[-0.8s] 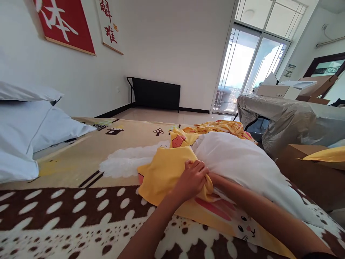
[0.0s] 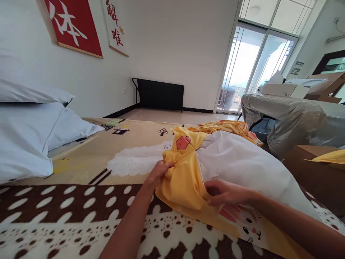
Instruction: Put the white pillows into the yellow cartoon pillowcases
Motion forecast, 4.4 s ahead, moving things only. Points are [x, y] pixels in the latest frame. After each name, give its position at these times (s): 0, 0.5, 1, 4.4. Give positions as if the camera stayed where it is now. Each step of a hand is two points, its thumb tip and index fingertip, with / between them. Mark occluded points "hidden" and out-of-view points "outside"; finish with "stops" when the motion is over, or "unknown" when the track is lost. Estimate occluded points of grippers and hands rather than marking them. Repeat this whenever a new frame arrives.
yellow cartoon pillowcase: [194, 187] [214, 187] [209, 186] [208, 180]
left hand: [177, 164]/[175, 164] [167, 162]/[166, 160] [172, 161]/[170, 165] [165, 153]/[170, 150]
right hand: [210, 209]/[210, 204] [233, 164]/[241, 167] [173, 162]/[175, 160] [177, 165]/[177, 163]

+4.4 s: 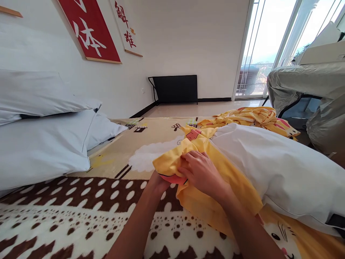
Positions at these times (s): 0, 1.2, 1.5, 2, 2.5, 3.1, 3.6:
left hand: [170, 152]/[176, 148] [188, 160]/[184, 168] [190, 175]/[187, 174] [183, 162]/[182, 158] [157, 150]/[160, 144] [185, 160]/[185, 163] [182, 156]/[180, 159]
right hand: [182, 166]/[181, 163] [196, 148]/[197, 154] [193, 150]/[195, 155] [186, 157]/[182, 158] [188, 163]/[193, 169] [186, 156]/[189, 159] [190, 151]/[192, 156]

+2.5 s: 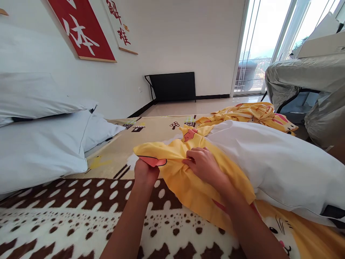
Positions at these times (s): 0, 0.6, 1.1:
left hand: [154, 150]/[156, 144] [181, 159]/[181, 162] [179, 155]/[176, 158]
right hand: [185, 161]/[190, 167] [181, 155]/[185, 158] [185, 150]/[188, 155]

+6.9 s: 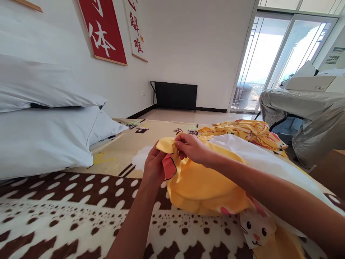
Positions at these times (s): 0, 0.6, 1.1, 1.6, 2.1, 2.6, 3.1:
yellow cartoon pillowcase: [215, 186] [215, 185] [206, 183] [199, 185] [206, 182] [202, 177] [206, 170]
left hand: [169, 149]/[168, 144] [164, 144]/[170, 148] [145, 146]/[145, 144] [143, 157]/[141, 158] [139, 158]/[140, 163] [141, 155]/[147, 155] [179, 169]/[182, 175]
right hand: [175, 144]/[177, 148] [172, 142]/[174, 145] [188, 147]/[187, 141] [194, 161]/[194, 161] [220, 168]/[220, 174] [214, 176]/[218, 176] [215, 161]/[213, 162]

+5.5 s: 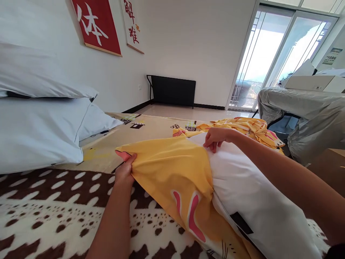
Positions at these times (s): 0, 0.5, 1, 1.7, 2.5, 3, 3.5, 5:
white pillow: [245, 189] [238, 190] [236, 177] [272, 147] [287, 155] [295, 170] stops
yellow cartoon pillowcase: [181, 180] [178, 179] [173, 166] [207, 140] [209, 147] [216, 154] [228, 156] [231, 148]
left hand: [137, 155]/[136, 155] [133, 166]/[129, 168] [134, 158]/[127, 165] [164, 142]/[155, 127] [176, 150]/[181, 149] [186, 155]/[191, 157] [205, 169]/[210, 152] [184, 148]/[184, 148]
right hand: [205, 147]/[210, 146] [209, 152]/[212, 142] [226, 123]/[225, 120] [262, 142]/[253, 142] [243, 144]/[232, 132] [215, 147]/[214, 151] [253, 144]/[249, 145] [205, 166]/[197, 167]

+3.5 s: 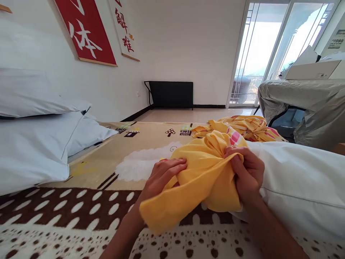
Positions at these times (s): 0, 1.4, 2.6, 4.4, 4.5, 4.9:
yellow cartoon pillowcase: [205, 173] [206, 164] [206, 165] [206, 169] [206, 167] [211, 158]
left hand: [182, 188]/[186, 168] [150, 168]/[154, 166] [151, 186]/[156, 187] [154, 171]/[151, 171] unknown
right hand: [232, 158]/[227, 159] [167, 194]/[154, 197] [170, 190]/[166, 184] [142, 232]/[146, 241] [153, 209]/[149, 212] [178, 172]/[164, 168]

